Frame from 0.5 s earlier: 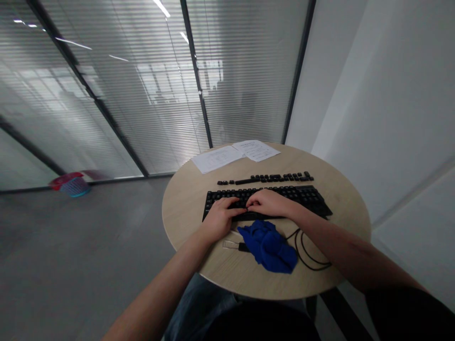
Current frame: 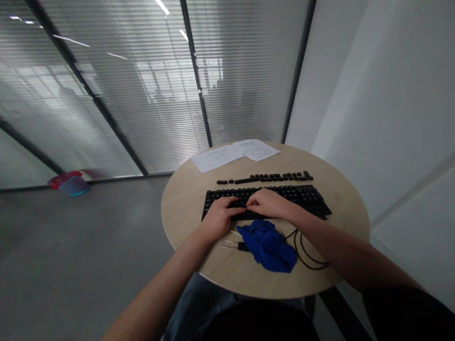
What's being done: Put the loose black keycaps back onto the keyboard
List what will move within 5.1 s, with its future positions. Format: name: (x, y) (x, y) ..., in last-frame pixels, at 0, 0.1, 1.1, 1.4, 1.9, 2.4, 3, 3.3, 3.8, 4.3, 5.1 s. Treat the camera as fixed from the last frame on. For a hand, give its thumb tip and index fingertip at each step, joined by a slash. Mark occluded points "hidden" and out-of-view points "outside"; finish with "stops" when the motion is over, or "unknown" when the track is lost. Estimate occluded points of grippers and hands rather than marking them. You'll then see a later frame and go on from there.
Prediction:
left hand: (230, 213)/(246, 210) (230, 213)/(246, 210) (227, 211)/(242, 204) (220, 206)/(232, 199) (229, 214)/(245, 209) (230, 214)/(246, 208) (220, 206)/(232, 198) (223, 208)/(236, 201) (231, 214)/(246, 210) (232, 215)/(246, 208) (225, 209)/(239, 203)
right hand: (249, 208)/(246, 211) (249, 208)/(247, 211) (249, 211)/(247, 207) (249, 210)/(246, 207) (249, 209)/(247, 208) (248, 210)/(247, 209) (250, 207)/(247, 205) (249, 209)/(247, 207) (249, 209)/(248, 209) (251, 210)/(247, 205) (250, 208)/(241, 196)

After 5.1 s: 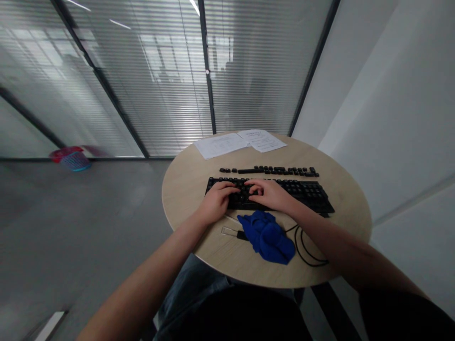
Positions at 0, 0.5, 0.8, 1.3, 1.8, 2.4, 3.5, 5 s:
small black keycap: (256, 168) (256, 168) (256, 168) (256, 168) (256, 168) (256, 168) (250, 164) (252, 197)
left hand: (225, 197)/(240, 192) (225, 197)/(238, 192) (226, 197)/(238, 193) (230, 202)/(241, 200) (241, 206)/(248, 199) (239, 204)/(245, 199) (235, 198)/(239, 189) (233, 198)/(242, 193)
right hand: (251, 199)/(243, 186) (250, 199)/(246, 198) (250, 201)/(247, 201) (250, 203)/(247, 202) (270, 172)/(265, 170) (260, 166)/(258, 165) (251, 163)/(252, 164) (254, 200)/(256, 202)

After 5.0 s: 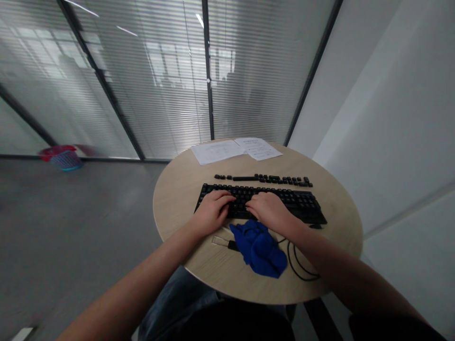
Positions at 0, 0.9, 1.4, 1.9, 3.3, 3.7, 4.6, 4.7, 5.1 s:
left hand: (227, 206)/(237, 201) (234, 202)/(247, 205) (232, 204)/(247, 205) (233, 204)/(248, 205) (238, 209)/(247, 208) (239, 209)/(247, 209) (237, 208)/(247, 208) (237, 208)/(247, 208) (234, 205)/(245, 206)
right hand: (248, 209)/(250, 211) (250, 208)/(248, 205) (250, 208)/(247, 205) (250, 209)/(248, 206) (266, 176)/(264, 175) (259, 174)/(258, 171) (252, 173)/(251, 173) (251, 173)/(249, 173) (256, 180)/(254, 179)

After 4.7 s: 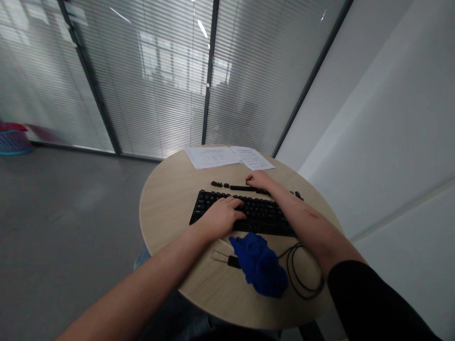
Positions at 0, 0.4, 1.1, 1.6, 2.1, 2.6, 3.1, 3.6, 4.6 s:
small black keycap: (247, 182) (256, 188) (252, 218) (252, 218) (253, 216) (252, 218) (254, 214) (253, 217) (252, 219)
left hand: (237, 219)/(246, 219) (233, 215)/(245, 218) (227, 207)/(237, 212) (227, 207)/(235, 212) (224, 204)/(232, 207) (224, 203)/(234, 207) (227, 203)/(237, 206) (232, 204)/(242, 207) (235, 213)/(244, 217)
right hand: (248, 183)/(245, 183) (256, 192)/(254, 190) (252, 221)/(252, 222) (253, 222)/(251, 221) (254, 220)/(251, 219) (254, 220)/(251, 221) (256, 218)/(252, 217) (255, 220)/(253, 222) (253, 222)/(254, 224)

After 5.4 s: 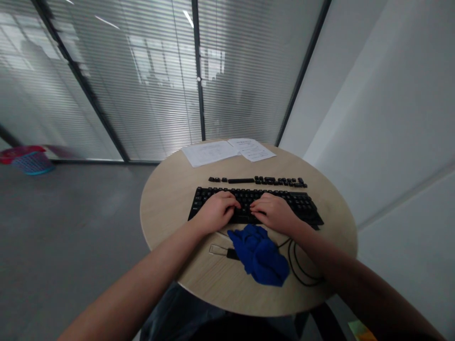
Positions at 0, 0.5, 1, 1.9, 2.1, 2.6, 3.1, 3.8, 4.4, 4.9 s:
left hand: (231, 208)/(241, 211) (231, 208)/(242, 211) (232, 207)/(242, 210) (232, 209)/(242, 211) (235, 209)/(244, 210) (248, 220)/(252, 211) (248, 222)/(251, 211) (248, 221)/(251, 212) (245, 211)/(248, 204) (230, 193)/(234, 191)
right hand: (253, 213)/(251, 214) (254, 214)/(250, 215) (253, 214)/(251, 214) (252, 215)/(252, 215) (257, 206)/(254, 208) (277, 183)/(273, 182) (262, 175)/(261, 173) (256, 174)/(255, 175) (254, 174)/(253, 173) (254, 171)/(252, 170)

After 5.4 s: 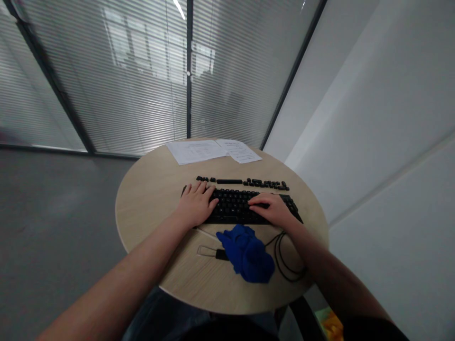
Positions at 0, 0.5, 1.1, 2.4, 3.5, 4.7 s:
small black keycap: (249, 180) (249, 180) (249, 180) (249, 180) (252, 209) (250, 212)
left hand: (217, 199)/(215, 188) (216, 200)/(214, 186) (213, 191)/(211, 181) (241, 221)/(244, 212) (213, 183)/(219, 183) (213, 183)/(217, 183)
right hand: (251, 207)/(249, 205) (245, 215)/(243, 215) (246, 214)/(243, 215) (254, 177)/(252, 176) (252, 211)/(251, 212) (252, 215)/(249, 214)

